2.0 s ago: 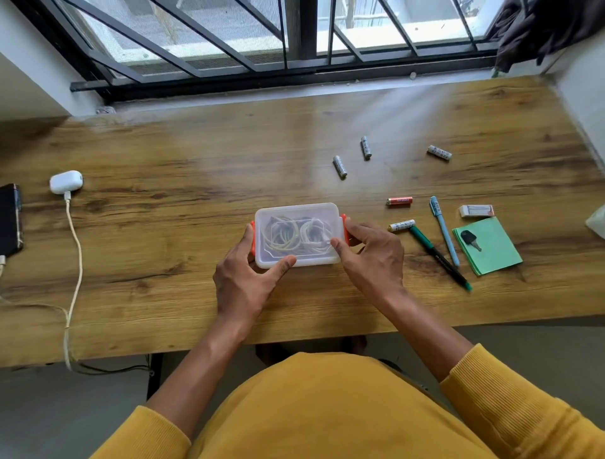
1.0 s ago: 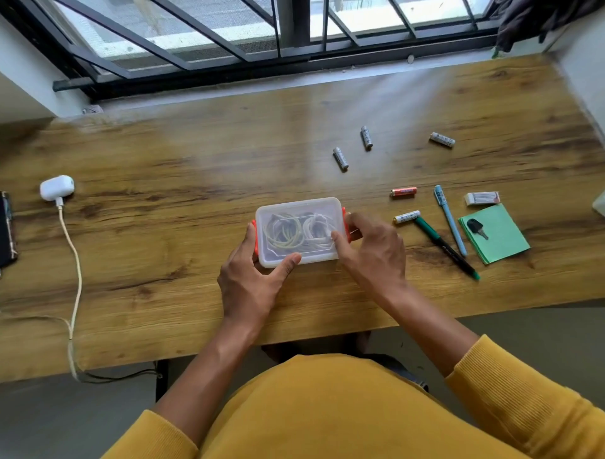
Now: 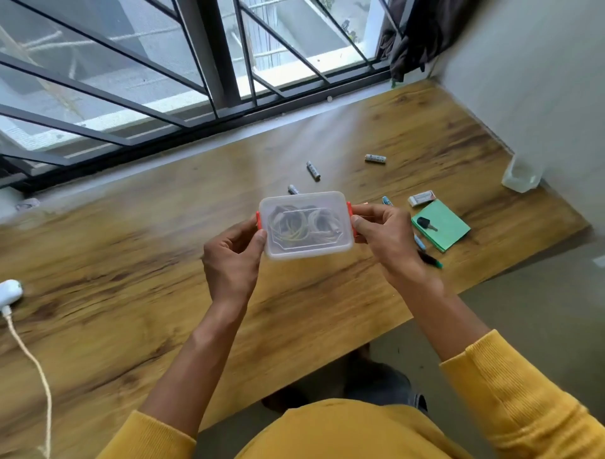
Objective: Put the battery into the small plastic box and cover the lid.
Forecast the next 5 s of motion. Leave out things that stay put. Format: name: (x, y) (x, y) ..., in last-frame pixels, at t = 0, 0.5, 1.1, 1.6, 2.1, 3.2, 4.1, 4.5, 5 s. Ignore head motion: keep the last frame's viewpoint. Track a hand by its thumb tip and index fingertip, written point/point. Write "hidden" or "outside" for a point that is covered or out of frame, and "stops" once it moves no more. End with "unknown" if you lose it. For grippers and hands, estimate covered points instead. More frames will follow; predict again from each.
clear lidded box with red clips: (305, 224) (412, 153) (452, 124) (456, 115) stops
small clear plastic tub: (522, 174) (522, 174) (522, 174) (522, 174) (523, 174) (384, 176) (290, 219) stops
grey-white battery: (293, 190) (293, 190) (293, 190) (293, 190) (293, 190) (293, 190) (293, 190) (294, 192) (282, 179)
left hand: (264, 231)/(255, 215) (389, 142)/(379, 136) (444, 115)/(439, 110) (453, 109)/(440, 89) (501, 164)/(499, 160) (357, 188)/(359, 190) (253, 248)/(256, 251) (245, 215)/(252, 210) (241, 190)/(258, 191)
right hand: (349, 217)/(348, 211) (459, 153)/(461, 146) (481, 139)/(481, 136) (493, 136)/(491, 130) (542, 172)/(554, 163) (384, 180)/(380, 173) (303, 214)/(299, 214) (290, 190)/(298, 186) (282, 177)/(287, 177)

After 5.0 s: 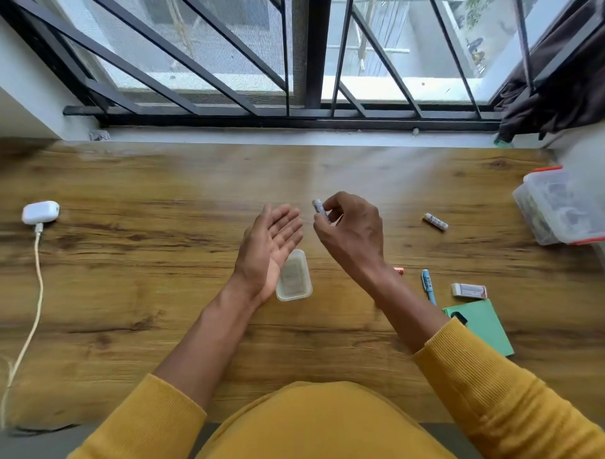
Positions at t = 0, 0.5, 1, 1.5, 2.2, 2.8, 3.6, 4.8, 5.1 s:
grey-white battery: (320, 209) (288, 232) (292, 234) (296, 236) (330, 246) (334, 260) (331, 269) (344, 282) (354, 281)
grey-white battery: (360, 205) (359, 205) (359, 205) (307, 223) (338, 242) (342, 256) (339, 264) (353, 280) (363, 280)
grey-white battery: (436, 221) (436, 221) (436, 221) (436, 221) (428, 219) (368, 230) (345, 258) (360, 277) (370, 275)
grey-white battery: (392, 299) (392, 299) (392, 299) (392, 299) (392, 299) (392, 299) (392, 299) (370, 272) (381, 273)
left hand: (271, 208)/(291, 212) (261, 207)/(297, 214) (268, 208)/(300, 215) (267, 212)/(304, 217) (310, 216)/(344, 226) (315, 229)/(348, 241) (316, 240)/(346, 247) (336, 250)/(375, 261) (347, 251)/(384, 263)
right hand: (320, 210)/(326, 211) (318, 206)/(317, 210) (358, 208)/(364, 201) (301, 222)/(312, 221) (429, 223)/(428, 214) (369, 226)/(370, 219) (389, 303)/(382, 285) (374, 262)/(374, 259) (456, 267)/(441, 257)

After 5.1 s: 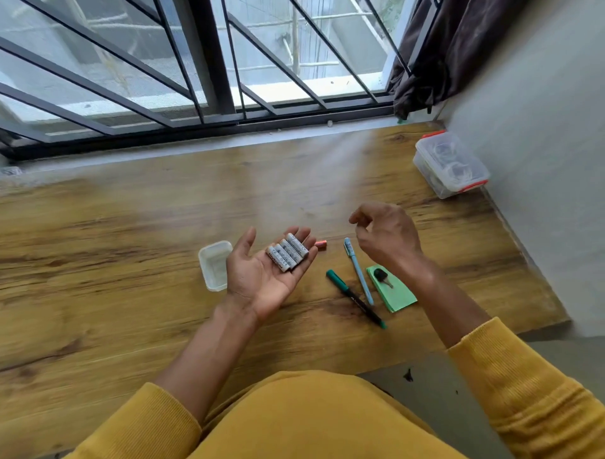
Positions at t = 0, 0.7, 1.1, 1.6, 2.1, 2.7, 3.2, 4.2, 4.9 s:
grey-white battery: (277, 258) (269, 256) (249, 256) (218, 262) (188, 282) hidden hidden hidden hidden
grey-white battery: (285, 255) (276, 252) (257, 251) (221, 254) hidden hidden hidden hidden hidden
grey-white battery: (291, 250) (286, 247) (263, 245) (216, 247) hidden hidden hidden hidden hidden
grey-white battery: (297, 244) (289, 242) (268, 240) (226, 237) hidden hidden hidden hidden hidden
red battery: (320, 245) (314, 244) (292, 214) (234, 252) (195, 269) hidden hidden hidden hidden
left hand: (260, 229)/(300, 235) (257, 227)/(293, 231) (236, 229)/(269, 230) (199, 237)/(237, 229) (195, 248)/(202, 235) (212, 268)/(211, 261) (218, 261)/(215, 253) (230, 264)/(219, 258) (230, 262)/(223, 252)
right hand: (363, 226)/(350, 220) (320, 239)/(314, 235) (296, 217)/(298, 212) (242, 259)/(233, 246) (187, 271)/(187, 262) (228, 252)/(225, 235) (209, 290)/(224, 231) (241, 275)/(226, 235) (233, 272)/(228, 234)

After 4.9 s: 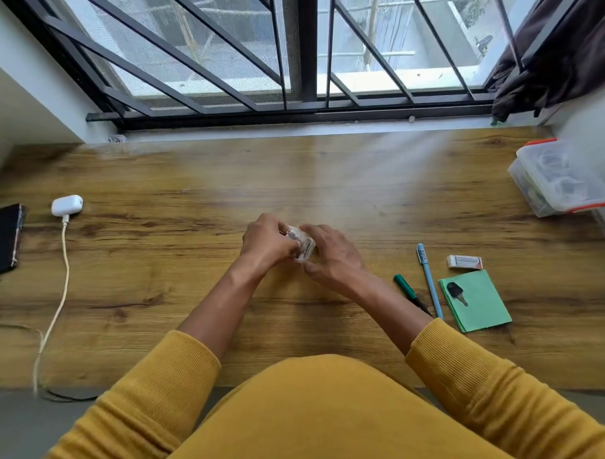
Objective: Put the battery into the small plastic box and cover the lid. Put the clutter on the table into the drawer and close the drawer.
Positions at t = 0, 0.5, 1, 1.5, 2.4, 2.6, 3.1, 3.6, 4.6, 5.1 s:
small clear plastic tub: (301, 245) (298, 246) (290, 240) (289, 242) (330, 282) (348, 302) (393, 348) (398, 346) (394, 341) (394, 341)
red battery: hidden hidden (283, 248) (284, 250) (324, 293) (341, 313) (388, 359) (392, 356) (393, 362) (393, 362)
wooden drawer: hidden hidden hidden hidden hidden hidden outside outside outside (462, 434)
left hand: (300, 249)/(294, 238) (286, 234)/(291, 226) (267, 235)/(272, 223) (272, 242)/(271, 229) (307, 285)/(309, 274) (324, 305)/(323, 295) (367, 350)/(364, 333) (360, 356)/(361, 346) (363, 396)/(393, 387) (347, 382)/(387, 364)
right hand: (301, 259)/(301, 222) (299, 257)/(297, 224) (290, 254)/(284, 232) (292, 255)/(285, 228) (355, 272)/(347, 257) (374, 292)/(366, 276) (419, 344)/(418, 317) (432, 346)/(430, 322) (476, 393)/(445, 388) (485, 375)/(439, 360)

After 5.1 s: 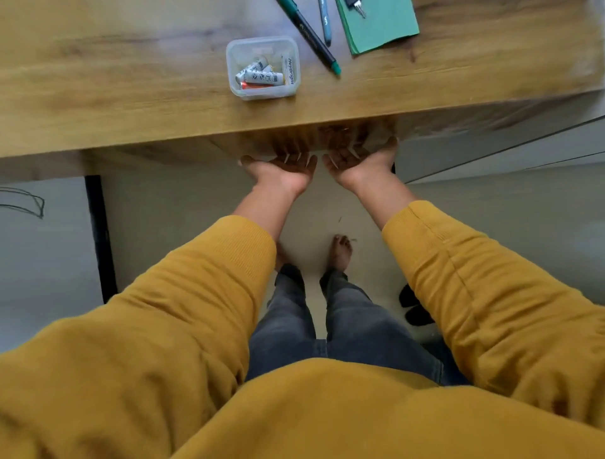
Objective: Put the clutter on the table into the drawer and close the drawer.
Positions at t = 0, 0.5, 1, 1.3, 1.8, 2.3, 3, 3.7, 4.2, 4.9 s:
wooden drawer: (317, 137) (319, 143) (328, 157) (332, 182) (338, 209) (338, 209) (331, 220) (330, 244) (330, 257) (336, 272)
left hand: (241, 154)/(290, 136) (237, 153)/(291, 140) (247, 176)/(297, 168) (254, 197)/(301, 189) (309, 247)/(327, 244) (313, 202)/(313, 200) (321, 243)/(316, 243) (322, 299)/(312, 293) (314, 324)/(309, 319) (318, 356)/(312, 350)
right hand: (392, 132)/(350, 131) (389, 131)/(343, 136) (390, 158)/(347, 161) (392, 181)/(350, 184) (372, 228)/(350, 233) (357, 186)/(351, 183) (344, 237)/(345, 238) (335, 296)/(347, 292) (341, 325)/(351, 319) (343, 356)/(353, 346)

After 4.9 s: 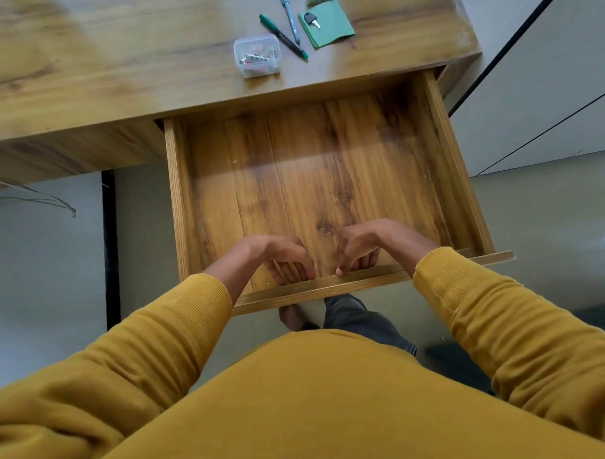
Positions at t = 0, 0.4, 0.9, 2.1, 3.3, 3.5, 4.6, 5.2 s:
small clear plastic tub: (257, 56) (257, 56) (257, 56) (270, 83) (305, 138) stops
red battery: (252, 64) (252, 64) (252, 64) (264, 93) (302, 148) stops
left hand: (316, 274)/(311, 276) (300, 213)/(300, 219) (234, 71)/(232, 71) (242, 90)/(244, 88) (284, 149)/(285, 143) (278, 139)/(279, 134) (284, 23)/(280, 39) (275, 24)/(269, 34)
right hand: (338, 274)/(346, 270) (311, 230)/(317, 233) (289, 63)/(288, 60) (294, 71)/(295, 68) (321, 134)/(320, 129) (327, 124)/(326, 122) (299, 19)/(299, 9) (289, 31)/(303, 17)

